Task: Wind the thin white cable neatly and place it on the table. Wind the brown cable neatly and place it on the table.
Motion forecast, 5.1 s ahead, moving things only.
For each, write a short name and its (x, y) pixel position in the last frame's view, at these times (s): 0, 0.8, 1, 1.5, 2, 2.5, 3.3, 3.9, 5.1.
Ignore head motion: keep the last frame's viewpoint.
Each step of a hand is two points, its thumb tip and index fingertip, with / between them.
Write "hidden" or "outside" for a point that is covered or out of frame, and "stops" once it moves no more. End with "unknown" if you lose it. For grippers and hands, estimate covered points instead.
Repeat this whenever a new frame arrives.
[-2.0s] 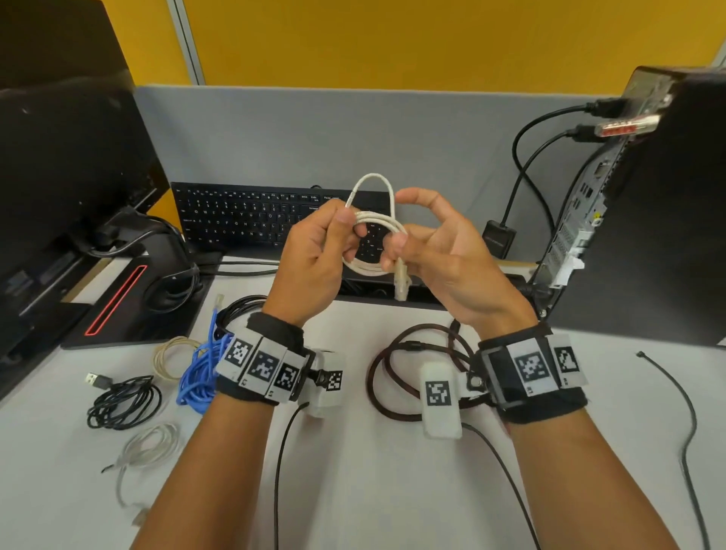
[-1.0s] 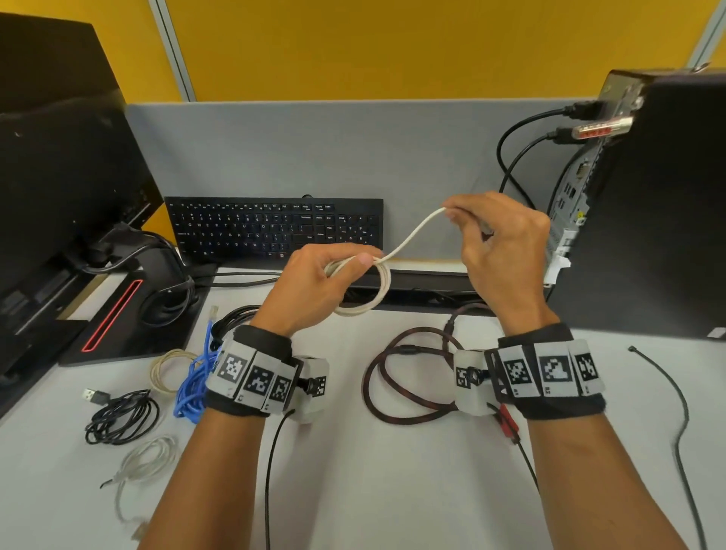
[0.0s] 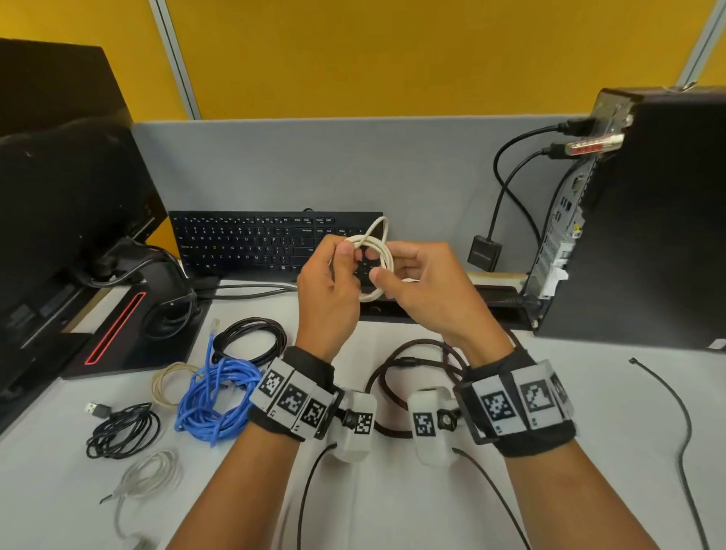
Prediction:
thin white cable: (370, 264) (370, 275) (379, 282) (377, 266) (393, 288) (377, 303) (326, 391) stops
brown braided cable with red plugs: (413, 383) (413, 383) (413, 383) (413, 383) (413, 383) (413, 383) (413, 383) (430, 396) (416, 341)
left hand: (343, 241)/(361, 258) (384, 294)/(377, 244) (382, 266)/(389, 260) (364, 236)/(379, 246) (378, 271)/(389, 245) (354, 279)/(356, 283) (307, 317)/(310, 309) (396, 373)/(389, 365) (361, 279)/(363, 291)
right hand: (373, 270)/(362, 254) (413, 251)/(402, 243) (413, 246)/(404, 240) (393, 248)/(380, 239) (401, 266)/(397, 285) (379, 287)/(389, 267) (437, 340)/(438, 335) (460, 385)/(471, 381) (496, 372)/(485, 363)

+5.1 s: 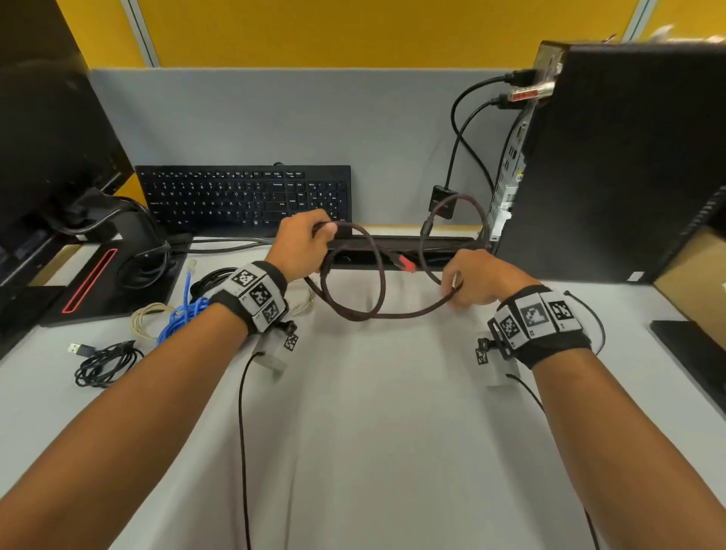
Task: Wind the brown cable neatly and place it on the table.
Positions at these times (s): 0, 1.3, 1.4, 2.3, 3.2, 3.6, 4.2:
brown braided cable with red plugs: (380, 278) (353, 224) (358, 224) (369, 220) (390, 215) (374, 235) (347, 200)
left hand: (330, 224)/(331, 235) (296, 191)/(318, 192) (308, 191)/(329, 193) (312, 202)/(328, 209) (359, 186)/(365, 184) (351, 206)/(353, 212) (294, 175)/(316, 188)
right hand: (450, 304)/(441, 297) (386, 243)/(399, 269) (380, 246)/(395, 266) (355, 255)/(348, 237) (383, 180)/(367, 155) (345, 246)/(367, 164) (369, 261)/(344, 241)

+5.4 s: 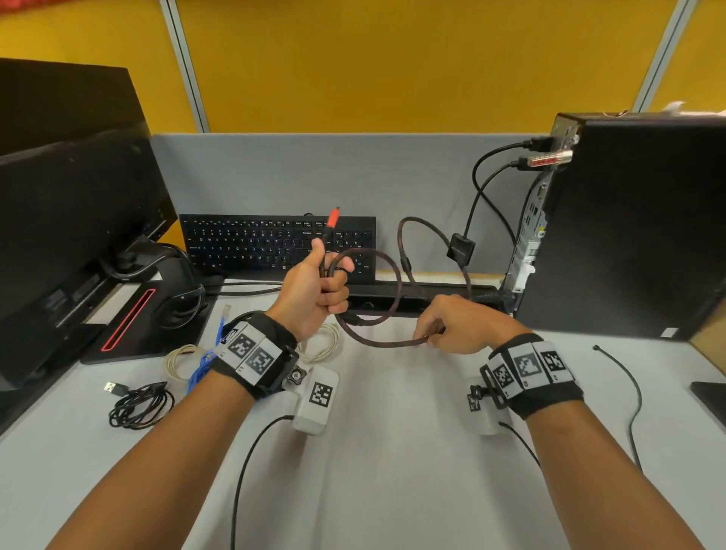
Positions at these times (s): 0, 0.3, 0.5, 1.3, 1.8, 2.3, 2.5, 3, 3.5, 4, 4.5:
brown braided cable with red plugs: (386, 289) (367, 290) (364, 288) (372, 282) (371, 290) (374, 288) (373, 299) (372, 344) (380, 345) (406, 299) (394, 285)
left hand: (318, 239)/(355, 266) (327, 255)/(359, 251) (317, 243)/(348, 249) (325, 235)/(363, 251) (302, 223)/(315, 255) (336, 238)/(304, 268) (355, 273)/(327, 301) (346, 287)/(315, 310) (326, 279)/(298, 308) (337, 288)/(310, 316) (346, 283)/(333, 316)
right hand: (433, 339)/(410, 345) (378, 351)/(378, 304) (376, 349)/(373, 314) (376, 342)/(363, 351) (412, 348)/(398, 350) (424, 322)/(439, 325) (413, 323)/(442, 317) (403, 286)/(404, 279) (455, 323)/(458, 319) (493, 238)/(483, 232) (450, 210)/(439, 205)

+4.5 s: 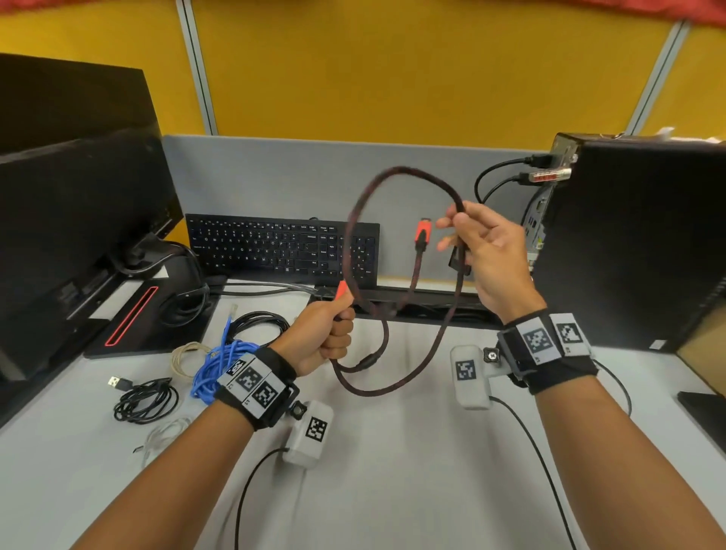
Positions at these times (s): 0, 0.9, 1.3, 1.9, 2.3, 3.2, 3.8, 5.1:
brown braided cable with red plugs: (399, 289) (369, 336) (368, 308) (353, 298) (344, 276) (348, 273) (360, 251) (377, 313)
left hand: (352, 286)/(339, 317) (351, 283)/(346, 277) (326, 261)/(314, 266) (310, 244)/(306, 268) (304, 221)/(307, 259) (309, 226)/(309, 255) (301, 185)/(315, 225) (363, 269)/(350, 299)
right hand: (456, 219)/(445, 215) (381, 277)/(389, 264) (386, 317)/(375, 304) (360, 329)/(359, 332) (364, 322)/(365, 316) (393, 308)/(398, 305) (403, 322)/(398, 333) (449, 211)/(432, 221)

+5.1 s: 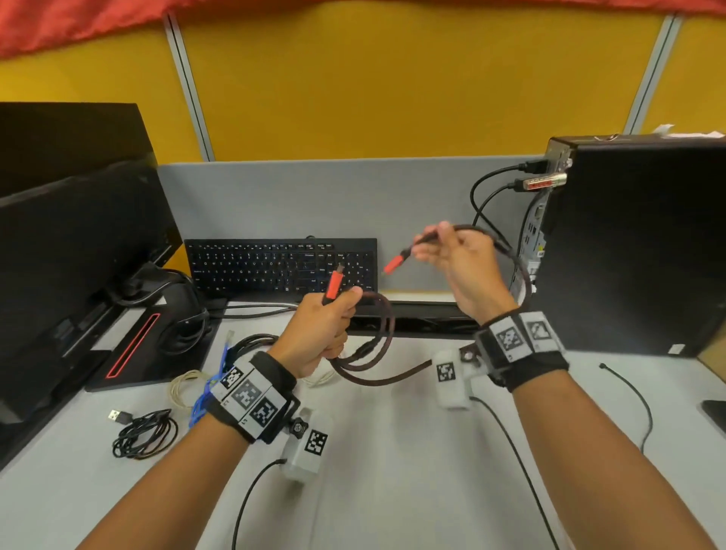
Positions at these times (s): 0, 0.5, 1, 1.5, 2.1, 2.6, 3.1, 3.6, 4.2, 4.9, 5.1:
brown braided cable with red plugs: (374, 335) (374, 290) (357, 315) (342, 283) (322, 301) (359, 307) (385, 309) (386, 306) (375, 324) (382, 338) (382, 336)
left hand: (357, 289)/(344, 322) (325, 250)/(340, 292) (341, 279)/(340, 286) (288, 243)/(313, 278) (269, 269)/(292, 282) (322, 265)/(324, 297) (351, 268)/(341, 300) (359, 262)/(351, 291) (360, 274)/(359, 299) (372, 297)/(359, 319) (369, 297)/(358, 318)
right hand: (442, 224)/(425, 236) (356, 355)/(356, 382) (366, 374)/(387, 386) (344, 317)/(367, 288) (388, 363)/(385, 364) (428, 330)/(421, 327) (430, 281)/(418, 253) (412, 298)/(390, 289) (375, 304)/(372, 295) (445, 242)/(443, 253) (418, 257)/(413, 271)

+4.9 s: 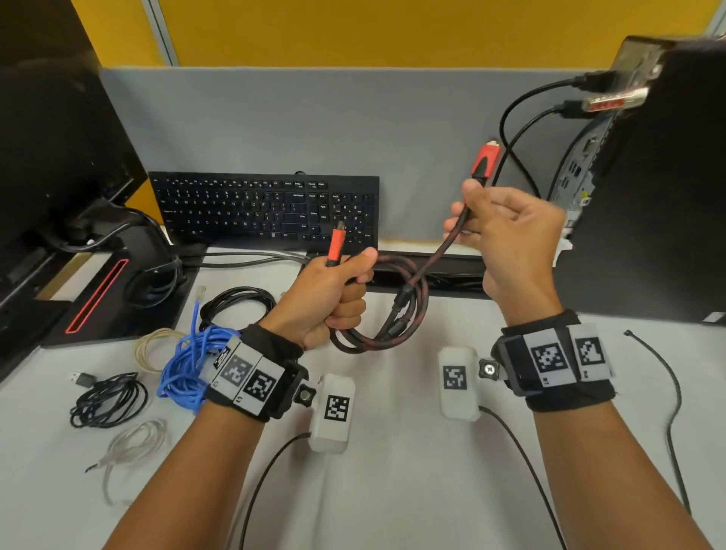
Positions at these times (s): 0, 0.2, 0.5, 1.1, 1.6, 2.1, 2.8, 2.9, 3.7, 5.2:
brown braided cable with red plugs: (383, 301) (384, 298) (388, 306) (368, 284) (371, 279) (373, 266) (384, 271) (392, 272) (443, 265) (401, 375)
left hand: (372, 250)/(356, 278) (368, 249)/(354, 276) (375, 262)/(364, 286) (358, 247)/(344, 269) (349, 231)/(345, 254) (341, 221)/(359, 237) (349, 229)/(367, 243) (359, 234)/(376, 246) (345, 261)/(354, 285) (398, 385)/(389, 364)
right hand: (470, 182)/(465, 197) (434, 200)/(426, 219) (396, 230)/(390, 232) (442, 243)/(415, 240) (424, 267)/(398, 265) (386, 238)/(397, 213) (400, 241)/(380, 235) (409, 224)/(389, 242) (463, 182)/(440, 221) (567, 337)/(590, 328)

